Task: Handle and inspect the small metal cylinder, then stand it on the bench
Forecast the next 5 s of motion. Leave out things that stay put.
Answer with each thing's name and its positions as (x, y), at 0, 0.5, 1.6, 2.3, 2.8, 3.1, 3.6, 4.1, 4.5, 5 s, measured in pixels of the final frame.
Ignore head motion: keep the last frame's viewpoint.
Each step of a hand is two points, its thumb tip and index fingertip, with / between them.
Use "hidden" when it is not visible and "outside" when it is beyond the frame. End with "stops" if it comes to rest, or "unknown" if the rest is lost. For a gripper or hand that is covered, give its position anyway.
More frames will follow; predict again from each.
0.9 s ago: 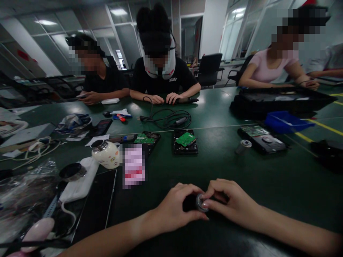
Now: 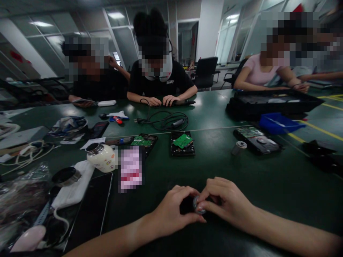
right hand: (197, 206)/(199, 204) (200, 207)/(202, 200) (202, 207)/(201, 204) (221, 179)/(216, 177) (223, 179)/(218, 177) (208, 198)/(203, 197) (202, 203)/(198, 204) (199, 208)/(203, 203) (199, 205)/(199, 203) (202, 203)/(197, 204)

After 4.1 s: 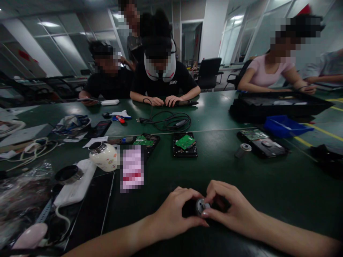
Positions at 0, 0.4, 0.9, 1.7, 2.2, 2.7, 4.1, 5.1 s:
right hand: (202, 211)/(206, 207) (202, 208)/(202, 206) (206, 206)/(200, 207) (202, 212)/(203, 208) (216, 194)/(219, 195) (223, 184)/(219, 179) (205, 210)/(200, 211) (209, 209)/(206, 204)

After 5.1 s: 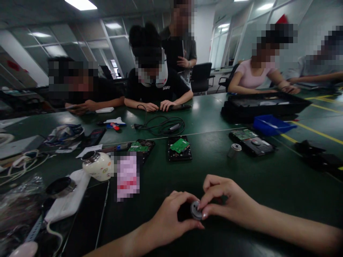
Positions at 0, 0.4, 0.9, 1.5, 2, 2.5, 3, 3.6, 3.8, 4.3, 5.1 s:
right hand: (201, 211)/(199, 207) (194, 222)/(201, 208) (196, 210)/(195, 210) (216, 183)/(211, 177) (200, 207)/(194, 208) (198, 216)/(203, 208) (197, 213)/(197, 206) (200, 206)/(200, 207) (214, 183)/(213, 181) (219, 178)/(218, 174) (196, 211)/(194, 210)

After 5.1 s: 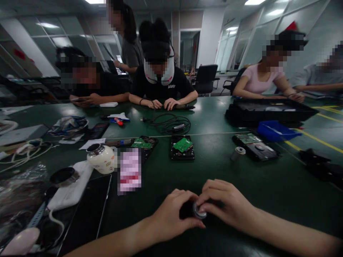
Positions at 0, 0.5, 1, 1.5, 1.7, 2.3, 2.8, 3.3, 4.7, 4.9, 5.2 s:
left hand: (208, 233)/(201, 207) (207, 231)/(202, 205) (208, 230)/(203, 206) (208, 230)/(204, 205) (208, 230)/(204, 205) (208, 232)/(202, 205) (200, 216)/(197, 191) (202, 214)/(206, 205) unknown
right hand: (201, 210)/(198, 209) (196, 214)/(206, 209) (208, 199)/(204, 200) (225, 185)/(219, 180) (220, 190)/(216, 187) (199, 212)/(206, 209) (199, 231)/(198, 194) (199, 229)/(188, 199) unknown

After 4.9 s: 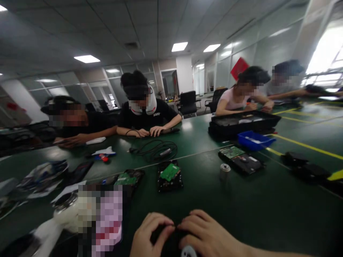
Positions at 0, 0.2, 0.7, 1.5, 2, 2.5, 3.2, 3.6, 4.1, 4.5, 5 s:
small metal cylinder: (188, 252) outside outside hidden hidden hidden (187, 252) stops
left hand: (171, 225)/(172, 227) (183, 247)/(183, 250) outside unknown
right hand: outside/(178, 246) outside/(178, 254) outside/(175, 253) outside/(180, 252) unknown

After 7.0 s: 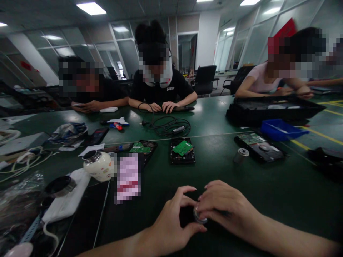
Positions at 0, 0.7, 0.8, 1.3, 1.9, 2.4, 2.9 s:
left hand: (206, 233)/(196, 191) (205, 232)/(196, 193) (206, 232)/(197, 193) (207, 231)/(207, 211) (207, 229)/(207, 208) (206, 230)/(208, 204) (207, 231)/(206, 210)
right hand: (202, 215)/(197, 214) (218, 185)/(213, 176) (218, 185)/(212, 174) (205, 210)/(199, 208) (202, 218)/(198, 207) (219, 181)/(216, 178) (205, 209)/(200, 206)

